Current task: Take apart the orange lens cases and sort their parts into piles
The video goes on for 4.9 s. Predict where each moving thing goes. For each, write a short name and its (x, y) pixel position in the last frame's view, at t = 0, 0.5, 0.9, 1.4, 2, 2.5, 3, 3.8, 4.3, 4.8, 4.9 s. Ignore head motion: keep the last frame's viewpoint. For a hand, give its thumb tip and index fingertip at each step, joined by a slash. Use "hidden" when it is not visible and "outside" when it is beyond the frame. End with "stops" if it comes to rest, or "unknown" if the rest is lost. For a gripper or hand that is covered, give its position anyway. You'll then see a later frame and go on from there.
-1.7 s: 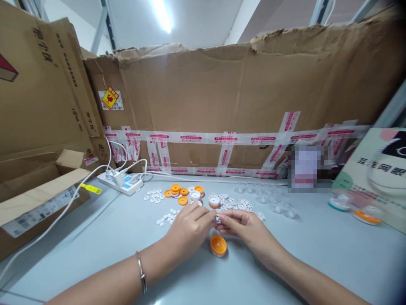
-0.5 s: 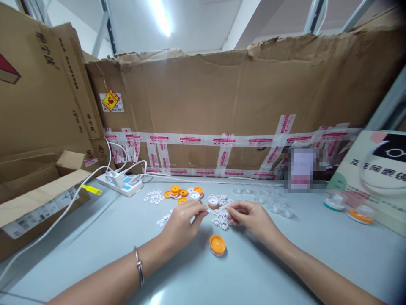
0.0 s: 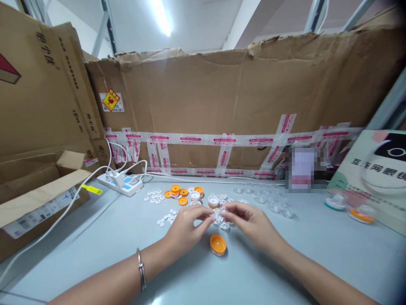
orange round cap: (218, 244) (219, 245) (217, 243) (222, 228) (192, 197) (198, 204) stops
left hand: (213, 218)/(217, 216) (218, 242)/(217, 230) (220, 260)/(215, 240) (219, 244)/(219, 222) (189, 200)/(193, 202) (190, 204)/(202, 201) (216, 249)/(212, 244) (209, 250)/(207, 249) (199, 240)/(203, 245) (182, 218)/(184, 223) (192, 220)/(194, 224)
right hand: (223, 210)/(219, 211) (252, 204)/(251, 203) (218, 260)/(219, 239) (224, 237)/(221, 230) (227, 213)/(221, 213) (222, 239)/(218, 227) (215, 259)/(219, 244) (216, 256)/(213, 248) (217, 254)/(213, 246) stops

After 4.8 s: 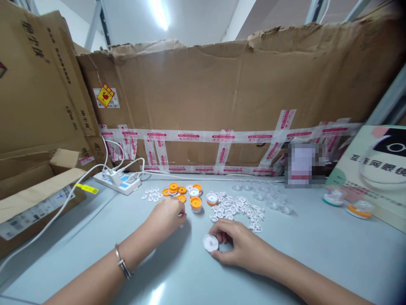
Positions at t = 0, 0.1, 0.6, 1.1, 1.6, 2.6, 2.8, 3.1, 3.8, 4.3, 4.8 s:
white round case base: (211, 243) (211, 243) (211, 236) (211, 235) (212, 236) (215, 229) (216, 227) (213, 226) (215, 226) (215, 226) (217, 223)
left hand: (180, 216)/(182, 222) (191, 219)/(193, 223) (207, 231)/(209, 231) (212, 237)/(210, 232) (210, 235)/(209, 235) (213, 235)/(215, 236) (212, 229)/(213, 232) (183, 193)/(183, 194) (178, 196)/(177, 197) (179, 214)/(179, 217) (213, 228)/(214, 227)
right hand: (218, 252)/(212, 244) (217, 252)/(212, 243) (216, 245)/(209, 233) (215, 246)/(211, 235) (216, 247)/(210, 234) (216, 239)/(211, 231) (216, 237)/(211, 227) (217, 236)/(211, 223) (218, 235)/(212, 222) (218, 237)/(211, 223) (214, 228)/(210, 221)

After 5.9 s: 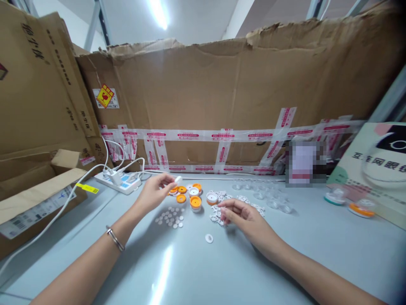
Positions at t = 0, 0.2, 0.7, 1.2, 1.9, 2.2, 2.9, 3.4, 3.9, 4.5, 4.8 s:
white round case base: (178, 180) (176, 186) (172, 199) stops
small white ring disc: (209, 238) (209, 238) (209, 238) (209, 238) (209, 238) (212, 239) (216, 224) (216, 227) stops
left hand: (179, 187)/(177, 188) (160, 188)/(163, 190) (166, 198)/(168, 204) (160, 191)/(163, 194) (200, 222)/(202, 223) (211, 240)/(213, 241) (212, 226)/(215, 225) (213, 228)/(216, 230) (212, 230)/(209, 235) (212, 228)/(209, 234) (209, 233)/(210, 235)
right hand: (220, 209)/(218, 209) (221, 210)/(219, 212) (219, 212)/(218, 217) (218, 220)/(216, 223) (219, 233)/(214, 232) (219, 238)/(212, 237) (216, 230)/(210, 227) (215, 233)/(209, 233) (213, 237)/(212, 241) (208, 230)/(213, 232) (210, 236)/(212, 234)

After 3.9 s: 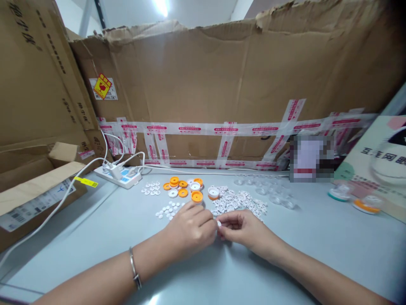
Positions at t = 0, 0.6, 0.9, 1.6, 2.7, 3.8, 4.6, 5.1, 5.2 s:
teal and white lens case base: (339, 196) (339, 196) (339, 196) (339, 196) (339, 196) (339, 196) (339, 196) (335, 200) (336, 212)
clear plastic dome cover: (342, 190) (342, 190) (342, 190) (342, 190) (342, 190) (342, 190) (342, 190) (339, 201) (338, 203)
left hand: (215, 225)/(211, 230) (214, 223)/(211, 229) (211, 227)/(212, 230) (209, 220)/(212, 223) (138, 203)/(139, 208) (201, 212)/(204, 216) (145, 182)/(143, 185) (155, 175)/(151, 178) (159, 174)/(156, 177)
right hand: (216, 232)/(215, 236) (211, 225)/(215, 227) (212, 231)/(214, 228) (218, 229)/(218, 223) (216, 230)/(216, 224) (211, 229)/(206, 218) (364, 177)/(376, 184) (335, 191)/(336, 195) (329, 198)/(333, 200)

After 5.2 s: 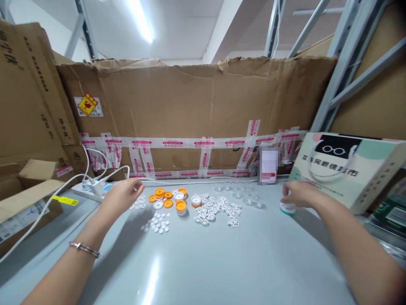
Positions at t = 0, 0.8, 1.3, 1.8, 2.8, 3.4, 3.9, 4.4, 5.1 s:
teal and white lens case base: (288, 208) (201, 236) (200, 237) (199, 237) (203, 237) (201, 237) (206, 245) stops
clear plastic dome cover: (289, 200) (203, 228) (202, 228) (201, 228) hidden hidden hidden hidden hidden
white slotted lens basket: hidden hidden hidden hidden (203, 232) (202, 227) (210, 204) (200, 215) (203, 222)
left hand: (145, 186)/(142, 190) (202, 245)/(197, 237) (202, 245)/(197, 239) (201, 244)/(196, 238) (206, 247)/(202, 236) (205, 247)/(200, 238) (210, 245)/(207, 230) (199, 219)/(202, 215) (201, 226)/(203, 227)
right hand: (283, 197)/(285, 198) (195, 235)/(201, 231) (201, 237)/(199, 232) (201, 240)/(198, 230) (259, 186)/(260, 179) (202, 225)/(201, 227) (210, 207)/(201, 200) (201, 218)/(202, 215) (203, 225)/(196, 231)

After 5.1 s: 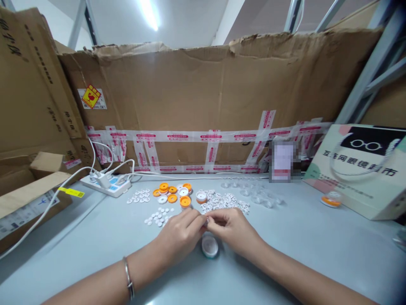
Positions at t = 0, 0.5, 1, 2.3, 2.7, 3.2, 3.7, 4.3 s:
white slotted lens basket: (207, 221) (205, 215) (196, 206) (205, 217) (206, 216) (207, 220) (211, 202) hidden
left hand: (205, 225)/(207, 226) (203, 218)/(202, 215) (197, 211)/(198, 204) (201, 220)/(207, 217) (200, 219)/(208, 217) (202, 221)/(210, 218) (199, 215)/(204, 208) (202, 225)/(206, 214)
right hand: (207, 224)/(200, 230) (203, 213)/(204, 219) (210, 203)/(211, 204) (202, 213)/(200, 218) (204, 213)/(201, 217) (203, 214)/(205, 218) (210, 201)/(210, 206) (233, 204)/(233, 204)

